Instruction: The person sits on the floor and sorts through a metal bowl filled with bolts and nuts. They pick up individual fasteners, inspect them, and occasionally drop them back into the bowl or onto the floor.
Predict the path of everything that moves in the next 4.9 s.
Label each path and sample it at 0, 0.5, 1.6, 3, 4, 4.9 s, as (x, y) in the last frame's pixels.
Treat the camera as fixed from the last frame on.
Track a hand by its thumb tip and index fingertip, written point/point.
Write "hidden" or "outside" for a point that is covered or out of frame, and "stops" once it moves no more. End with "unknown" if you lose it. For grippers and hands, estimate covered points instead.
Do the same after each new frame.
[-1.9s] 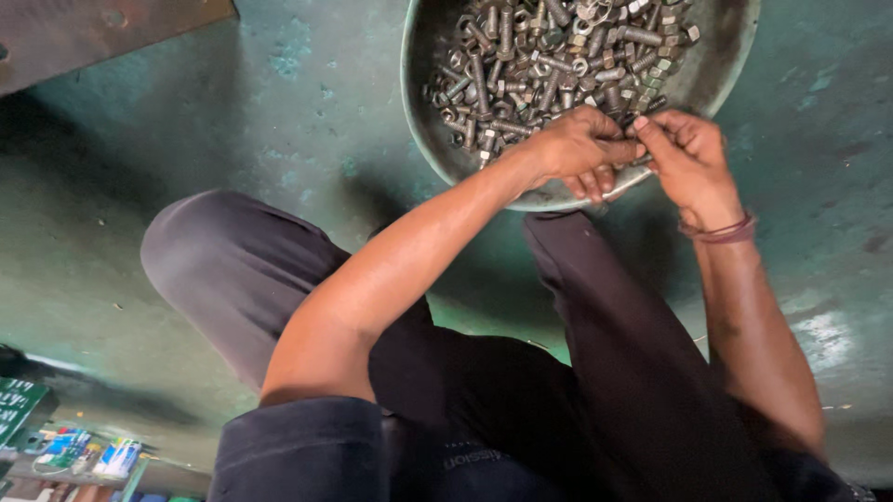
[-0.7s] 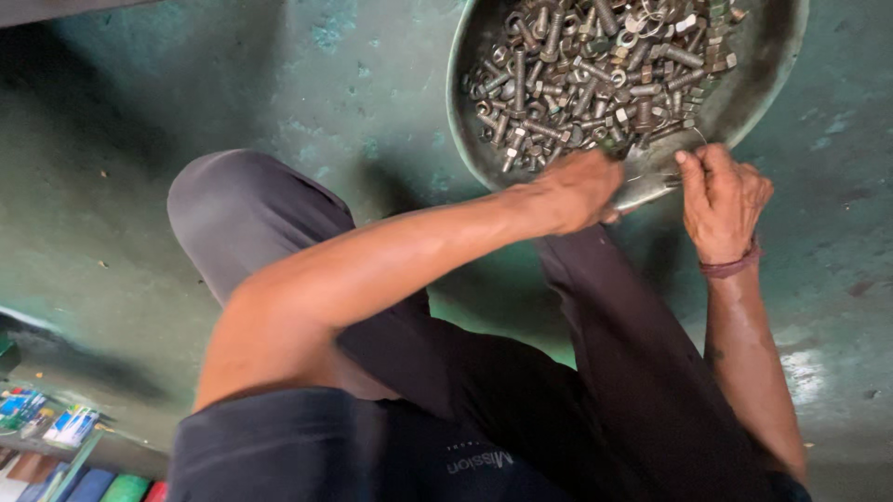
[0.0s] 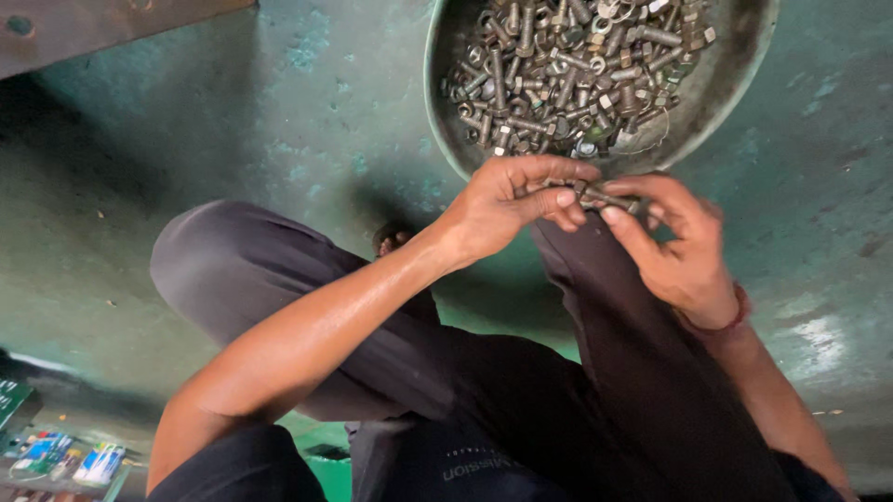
dark steel hex bolt: (615, 201) (616, 208) (594, 218) (599, 218) hidden hidden
dark hex nut: (580, 190) (586, 196) hidden (588, 216) hidden hidden
left hand: (569, 195)/(594, 173) (572, 197)/(590, 170) (586, 225)/(581, 205) (590, 234)/(587, 215) (596, 246)/(579, 262) (520, 255)/(524, 233)
right hand: (613, 210)/(618, 184) (604, 211)/(607, 186) (598, 221)/(601, 225) (610, 205)/(613, 223) (614, 222)/(614, 238) (554, 233)/(574, 270)

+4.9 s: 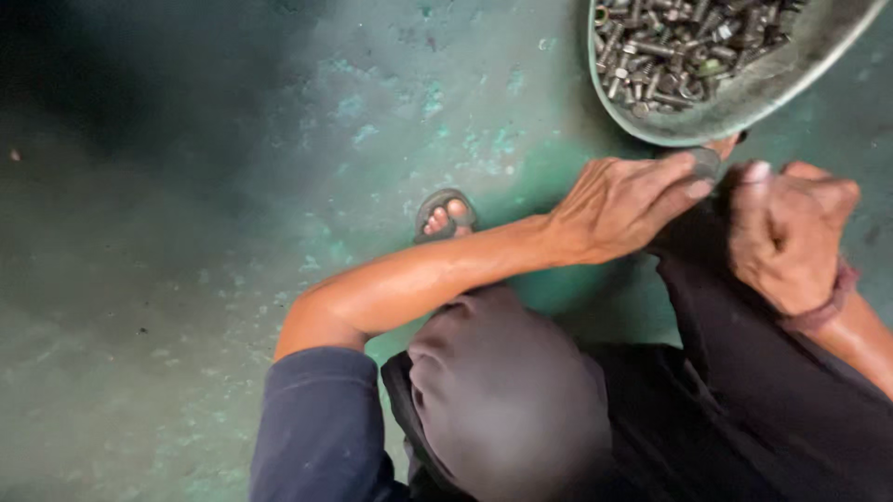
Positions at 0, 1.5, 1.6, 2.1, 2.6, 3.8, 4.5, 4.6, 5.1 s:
dark steel hex bolt: hidden (664, 180) (661, 181) (653, 192) (638, 186) (765, 131) (761, 121) (754, 125) (734, 121)
dark hex nut: hidden (670, 175) (666, 175) (650, 173) (635, 172) hidden hidden hidden hidden
shiny steel hex bolt: hidden hidden hidden hidden hidden hidden (681, 114) (676, 127) (661, 134)
left hand: (688, 187)/(684, 165) (677, 190)/(683, 164) (672, 183)/(679, 164) (644, 195)/(640, 187) (646, 186)/(651, 163) (650, 108)/(629, 114) (668, 119)/(655, 136) (675, 124)/(667, 139) (661, 122)/(642, 154)
right hand: (734, 160)/(737, 216) (691, 152)/(662, 204) (685, 150)/(659, 207) (675, 162)/(658, 211) (666, 154)/(645, 206) (799, 109)/(753, 150) (694, 137)/(738, 132) (682, 136)/(730, 131) (671, 136)/(714, 134)

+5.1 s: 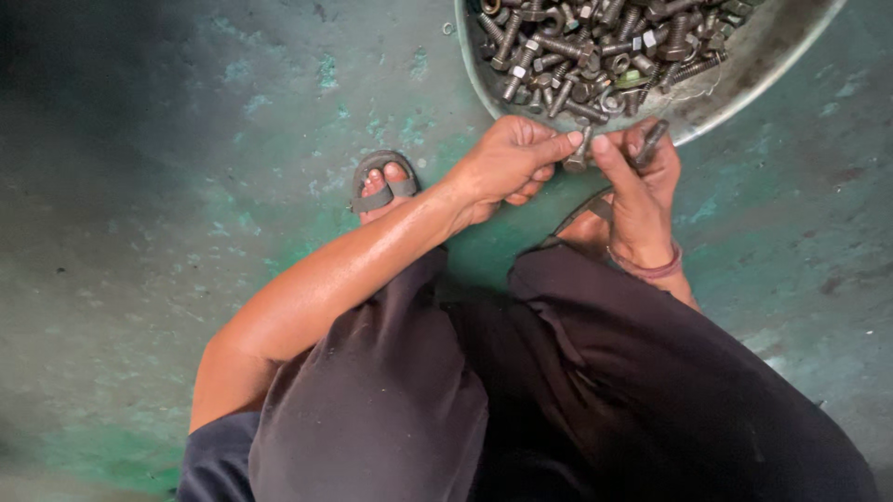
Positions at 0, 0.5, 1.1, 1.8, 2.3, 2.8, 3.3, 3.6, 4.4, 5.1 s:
dark steel hex bolt: (649, 144) (660, 166) (660, 170) (652, 142) (655, 140) (651, 136) (606, 137) (603, 135) (616, 140) (645, 154)
shiny steel hex bolt: (579, 148) (592, 157) (593, 162) (596, 126) (599, 124) (598, 121) (576, 117) hidden hidden (593, 147)
thick gray hex bolt: hidden hidden hidden hidden hidden hidden (584, 88) (580, 115) (581, 117) hidden
left hand: (579, 136)/(558, 167) (532, 166)/(548, 169) (538, 164)/(555, 145) (569, 91)/(554, 85) (554, 77)/(553, 66) (563, 77)/(553, 71) (559, 90)/(566, 71) (558, 114)/(570, 99) (556, 115)/(566, 98) (571, 160)/(562, 142)
right hand: (589, 151)/(630, 153) (610, 168)/(640, 168) (603, 165)/(640, 171) (598, 134)/(636, 138) (601, 134)/(642, 141) (598, 128)/(635, 134) (563, 132)/(602, 128) (560, 134)/(597, 133) (576, 133)/(607, 129) (594, 155)/(627, 157)

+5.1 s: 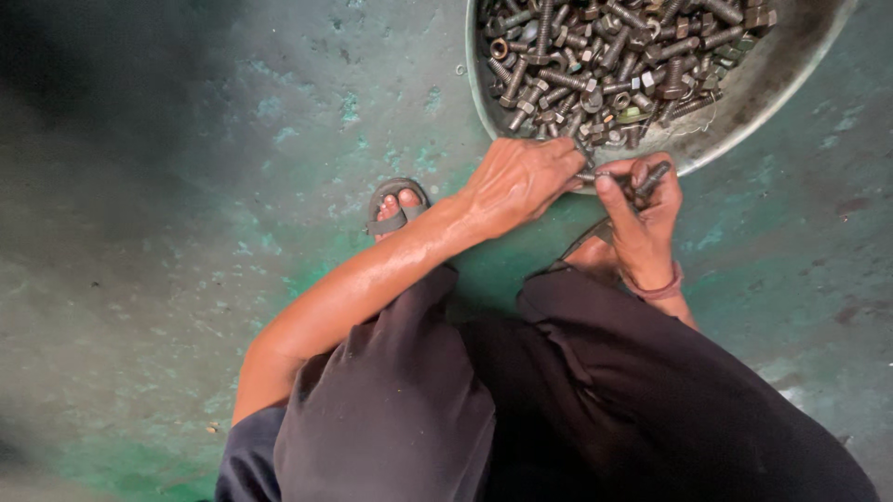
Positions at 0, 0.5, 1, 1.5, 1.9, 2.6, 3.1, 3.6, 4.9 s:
dark steel hex bolt: (650, 181) (662, 167) (613, 153) (642, 175) (641, 164) (638, 170) (599, 191) (598, 192) (581, 223)
shiny steel hex bolt: (600, 174) (608, 152) hidden hidden hidden hidden hidden hidden hidden
greenish steel hex nut: hidden hidden hidden hidden hidden (562, 170) (569, 181) (572, 184) (572, 213)
left hand: (579, 187)/(570, 170) (523, 164)/(546, 193) (547, 193)/(552, 185) (561, 127)/(551, 124) (560, 120)/(568, 93) (559, 182)/(589, 157) (561, 184)/(580, 171) (564, 187)/(580, 172) (568, 228)/(577, 205)
right hand: (601, 182)/(633, 184) (608, 167)/(649, 170) (570, 156)/(603, 150) (596, 167)/(631, 173) (645, 164)/(622, 163) (635, 180)/(633, 163) (589, 200)/(604, 184) (585, 201)/(603, 189) (590, 205)/(579, 226)

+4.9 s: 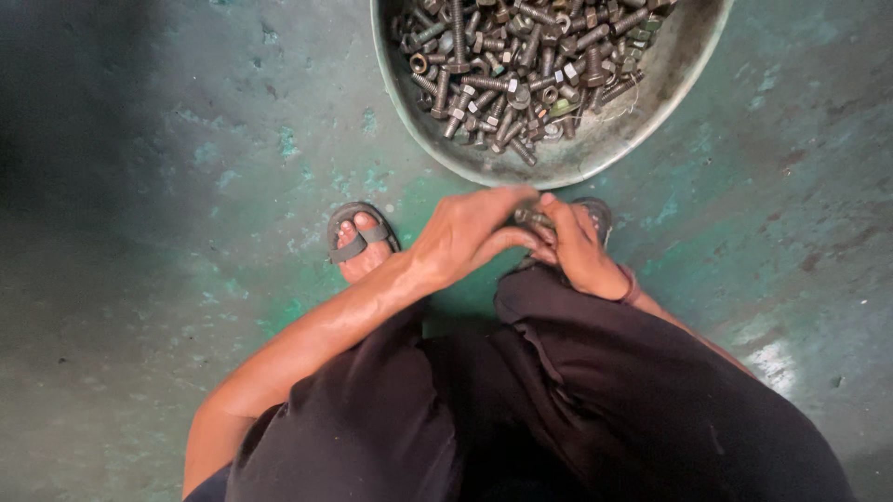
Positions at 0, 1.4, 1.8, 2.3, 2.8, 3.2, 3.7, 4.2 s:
dark steel hex bolt: (540, 220) (556, 222) (557, 221) (565, 216) (558, 224) (525, 197) (516, 197) (516, 197)
greenish steel hex nut: (523, 216) hidden (537, 222) (541, 217) (523, 202) (512, 193) (505, 197) (505, 197)
left hand: (523, 231)/(528, 206) (536, 245)/(527, 227) (535, 240)/(530, 226) (543, 221)/(536, 205) (539, 235)/(528, 207) (494, 216)/(486, 194) (458, 212)/(473, 203) (462, 209)/(469, 204)
right hand: (546, 201)/(541, 222) (563, 194)/(549, 223) (578, 193)/(557, 221) (588, 187)/(567, 219) (577, 197)/(564, 224) (527, 203)/(534, 203) (549, 198)/(572, 186) (660, 92)/(664, 79)

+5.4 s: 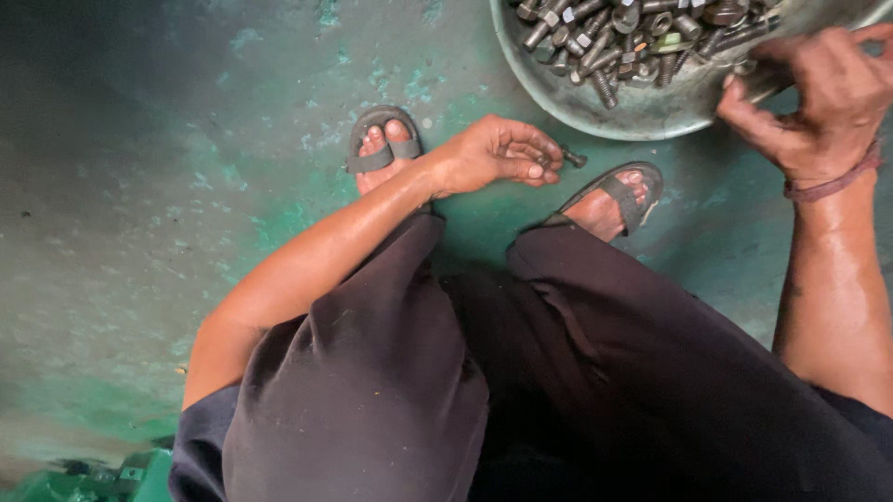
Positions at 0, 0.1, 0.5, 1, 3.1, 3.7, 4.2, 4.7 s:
small silver hex nut: (742, 67) (741, 67) (742, 68) (752, 72) (754, 82) (757, 84) stops
left hand: (538, 172)/(559, 155) (543, 174)/(562, 159) (633, 111)/(677, 81) (642, 83)/(690, 36) outside outside unknown

